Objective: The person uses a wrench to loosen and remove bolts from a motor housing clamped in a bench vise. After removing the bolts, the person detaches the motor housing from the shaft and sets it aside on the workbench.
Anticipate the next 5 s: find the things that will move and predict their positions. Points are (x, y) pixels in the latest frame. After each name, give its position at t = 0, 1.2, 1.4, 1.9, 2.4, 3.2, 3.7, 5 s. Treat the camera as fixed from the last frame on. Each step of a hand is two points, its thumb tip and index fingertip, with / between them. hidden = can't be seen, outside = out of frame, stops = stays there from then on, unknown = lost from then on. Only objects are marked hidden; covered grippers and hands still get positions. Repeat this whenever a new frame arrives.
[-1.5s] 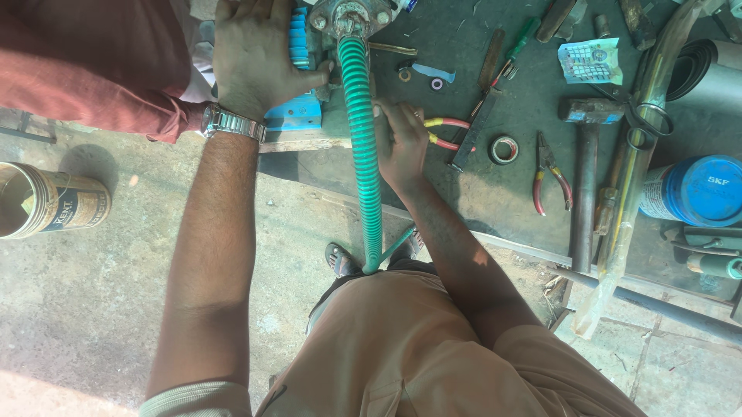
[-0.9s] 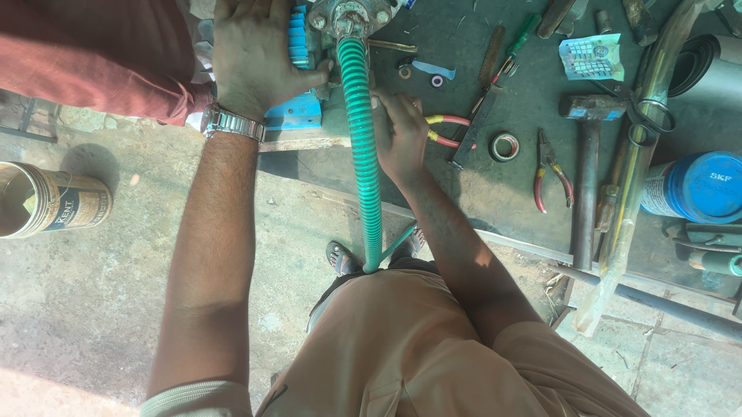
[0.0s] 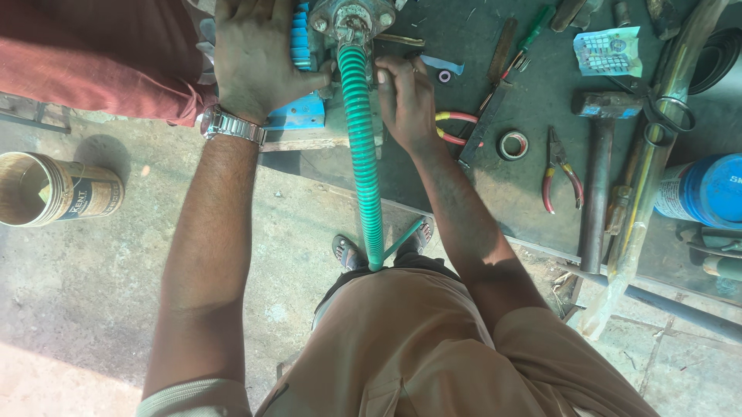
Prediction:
right hand: (381, 71)/(382, 64) (398, 37)/(392, 46) (389, 23)/(380, 31) (389, 15)/(379, 18) (366, 26)/(365, 2) (369, 32)/(364, 10) (376, 46)/(371, 38) (375, 106)/(386, 91)

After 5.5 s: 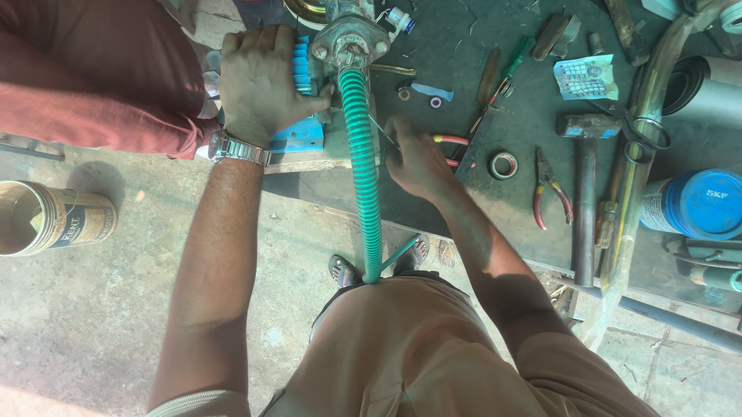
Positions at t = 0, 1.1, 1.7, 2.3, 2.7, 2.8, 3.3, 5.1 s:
small silver wrench: (383, 131) (376, 112) (379, 119) (383, 126) hidden hidden hidden (457, 110)
left hand: (329, 89)/(284, 48) (337, 100)/(287, 53) (342, 108)/(298, 48) (333, 92)/(295, 46) (334, 92)/(293, 43) (334, 92)/(291, 44) (334, 91)/(293, 45) (324, 87)/(277, 52)
right hand: (391, 154)/(390, 133) (383, 89)/(384, 101) (394, 34)/(391, 59) (386, 128)/(387, 132) (378, 133)/(379, 133) (378, 135)/(380, 135) (384, 130)/(391, 137) (431, 141)/(425, 108)

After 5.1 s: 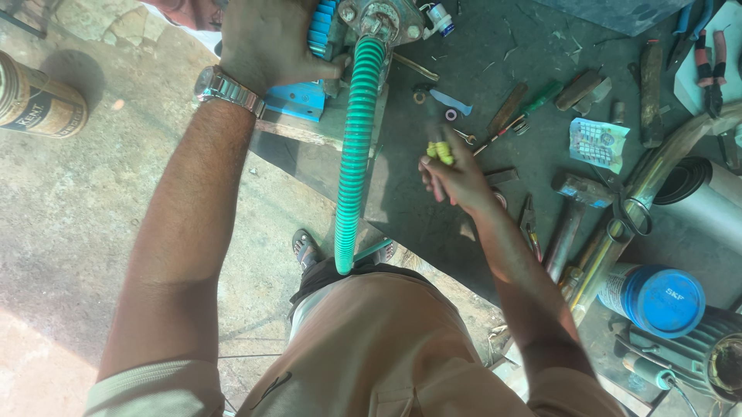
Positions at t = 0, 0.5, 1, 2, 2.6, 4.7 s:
pliers with bright red and yellow handles: (439, 152) (432, 105) (428, 109) (426, 121) (438, 133) (428, 111)
left hand: (345, 66)/(308, 13) (347, 63)/(318, 6) (348, 66)/(315, 9) (349, 80)/(323, 5) (352, 77)/(323, 2) (344, 78)/(318, 21)
right hand: (429, 157)/(435, 123) (437, 122)/(425, 83) (436, 118)/(430, 87) (439, 135)/(428, 127) (440, 154)/(418, 139) (443, 126)/(428, 99)

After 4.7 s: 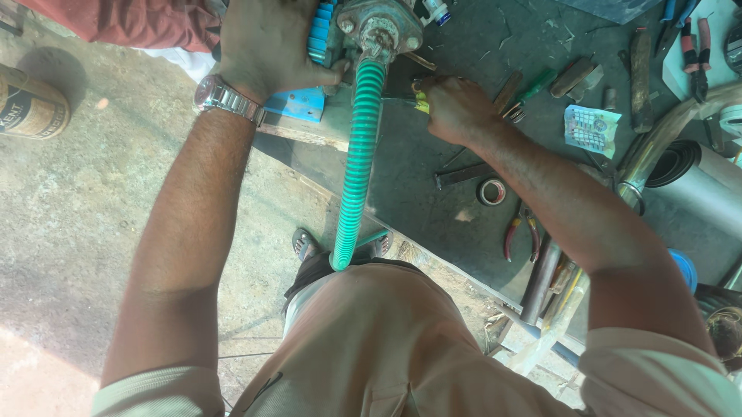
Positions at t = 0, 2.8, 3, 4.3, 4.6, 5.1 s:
blue motor pump with metal pipe and green hose: (347, 34) (358, 54) (371, 51) (328, 128) (346, 130) (326, 116)
pliers with bright red and yellow handles: (422, 102) (401, 187) (414, 193) (388, 191) stops
left hand: (339, 69)/(312, 10) (365, 68)/(336, 17) (369, 74)/(342, 17) (331, 173)/(308, 92) (325, 171)/(334, 94) (313, 135)/(336, 94)
right hand: (437, 116)/(422, 89) (406, 198)/(415, 174) (405, 194)/(415, 172) (406, 80)/(360, 74) (424, 121)/(394, 97) (428, 156)/(426, 138)

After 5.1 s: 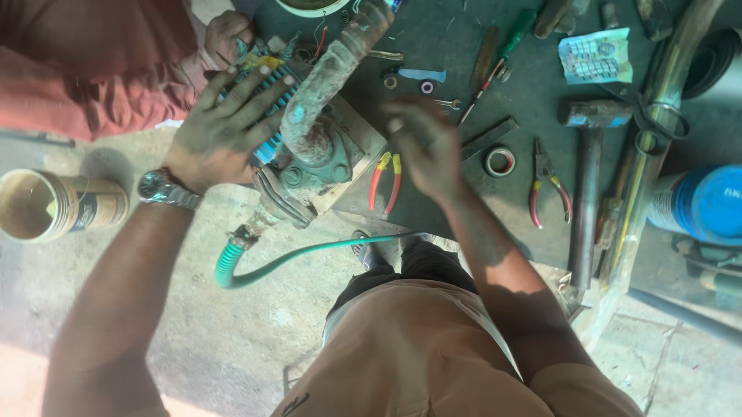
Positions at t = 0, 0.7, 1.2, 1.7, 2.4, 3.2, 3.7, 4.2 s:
blue motor pump with metal pipe and green hose: (284, 130) (362, 80) (276, 136) (254, 144) (255, 146) (316, 142) (302, 157) (244, 201)
small silver wrench: (445, 103) (423, 115) (384, 104) hidden hidden (434, 174) (405, 197) (358, 237)
left hand: (281, 153)/(285, 105) (375, 87)/(345, 40) (308, 121)/(302, 137) (324, 145)/(308, 152) (302, 241)/(307, 219) (281, 153)/(245, 185) (251, 141)/(234, 162) (239, 175)/(234, 187)
right hand: (405, 125)/(397, 107) (433, 122)/(437, 112) (384, 118)/(382, 115) (351, 152)/(349, 141) (361, 203)/(357, 205) (432, 180)/(430, 175) (420, 192)/(415, 191) (385, 230)/(378, 227)

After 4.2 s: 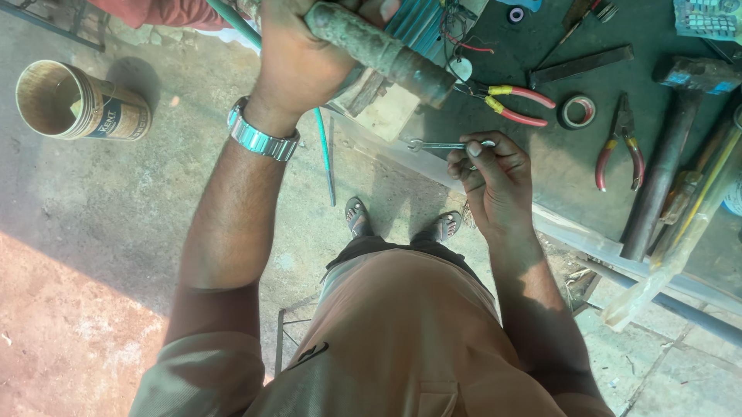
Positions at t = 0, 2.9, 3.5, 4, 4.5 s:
blue motor pump with metal pipe and green hose: (380, 41) hidden hidden (349, 49) (325, 49)
small silver wrench: (450, 145) (388, 106) (385, 100) (373, 107) (384, 114)
right hand: (473, 148)/(467, 143) (391, 117)/(401, 118) (382, 99)/(395, 103) (373, 110)/(380, 102) (379, 122)/(380, 111)

